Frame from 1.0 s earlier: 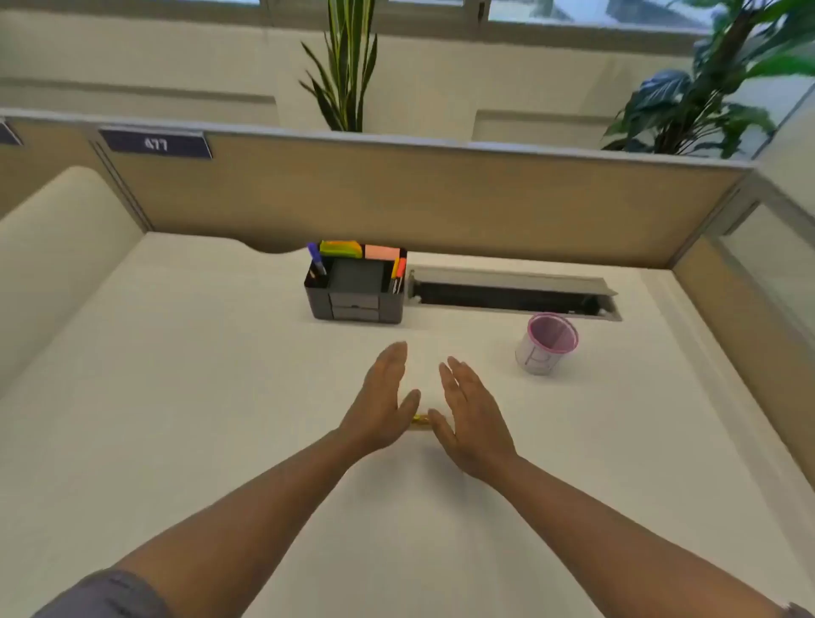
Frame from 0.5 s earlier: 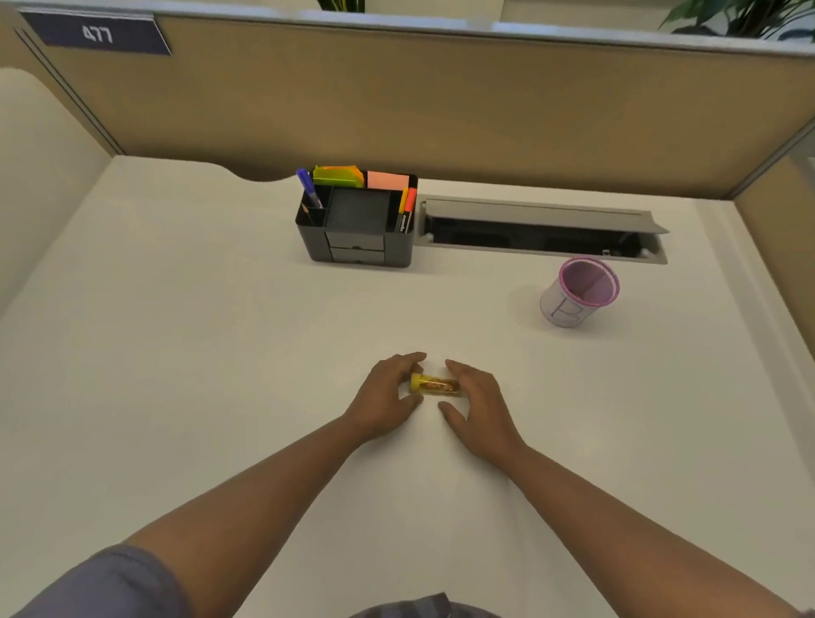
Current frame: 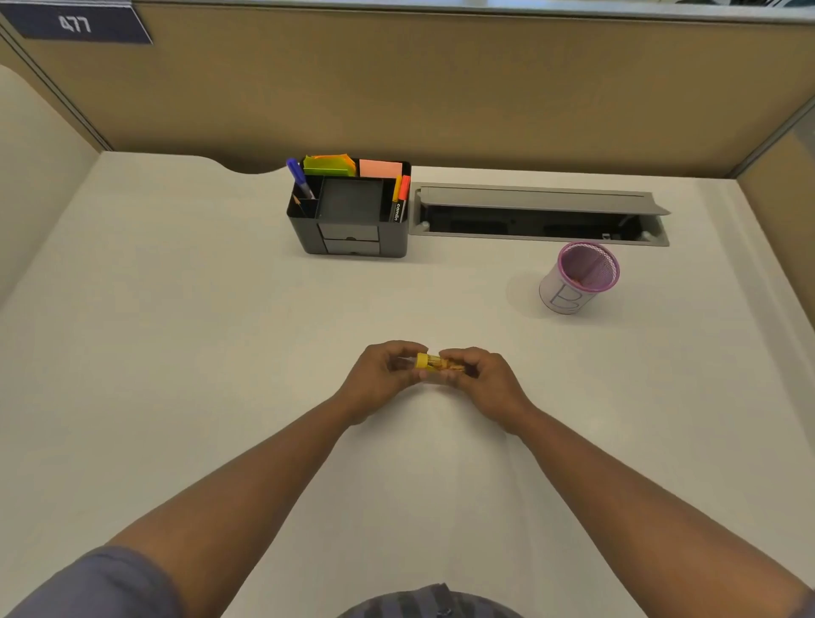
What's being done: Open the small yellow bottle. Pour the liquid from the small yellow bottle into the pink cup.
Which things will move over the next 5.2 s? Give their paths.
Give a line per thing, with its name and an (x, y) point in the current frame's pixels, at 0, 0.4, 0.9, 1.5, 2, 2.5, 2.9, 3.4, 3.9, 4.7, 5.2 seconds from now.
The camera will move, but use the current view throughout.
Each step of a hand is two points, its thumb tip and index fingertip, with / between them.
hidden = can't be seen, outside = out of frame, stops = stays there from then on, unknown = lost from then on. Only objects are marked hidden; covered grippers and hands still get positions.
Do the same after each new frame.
small yellow bottle: (441, 363) (442, 366) (443, 361) (441, 357) (451, 356) (527, 315) (615, 286) (614, 283) (611, 283) (615, 279) (620, 267)
yellow bottle cap: (422, 361) (423, 362) (424, 356) (418, 345) (424, 340) (429, 350) (444, 332) stops
left hand: (425, 374)/(426, 354) (426, 374)/(428, 354) (427, 369)/(430, 349) (425, 358)/(425, 339) (424, 347)/(429, 332) (431, 352)/(435, 342) (447, 333)/(447, 328) stops
right hand: (441, 374)/(439, 355) (442, 373)/(439, 360) (445, 372)/(443, 357) (445, 377)/(442, 358) (446, 374)/(446, 354) (517, 328)/(522, 318) (608, 289)/(626, 274) (608, 284)/(616, 270) (604, 284)/(614, 271) (611, 275)/(617, 265) (615, 273)/(627, 253)

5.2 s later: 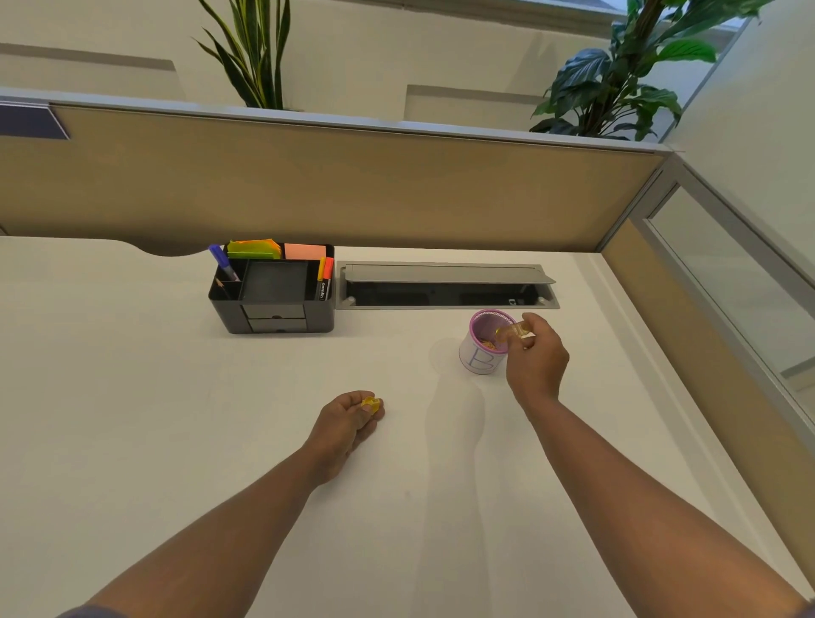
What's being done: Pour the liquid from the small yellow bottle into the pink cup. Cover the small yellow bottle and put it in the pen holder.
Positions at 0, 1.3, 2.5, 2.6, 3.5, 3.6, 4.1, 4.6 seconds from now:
small yellow bottle: (518, 331) (445, 382) (364, 419) (363, 418) (341, 370) (334, 347) (279, 284) (275, 283)
yellow bottle cap: (372, 404) (363, 395) (333, 420) (332, 419) (319, 361) (311, 338) (258, 283) (256, 283)
left hand: (374, 404)/(374, 398) (366, 404)/(367, 386) (332, 426)/(336, 409) (331, 425)/(335, 408) (305, 395)/(314, 376) (302, 399)/(312, 386) (301, 382)/(315, 373) (303, 381)/(316, 369)
right hand: (516, 335)/(523, 319) (455, 393)/(464, 383) (386, 425)/(384, 408) (384, 424)/(382, 408) (357, 381)/(355, 374) (347, 357)/(346, 350) (300, 289)/(294, 287) (295, 289)/(287, 276)

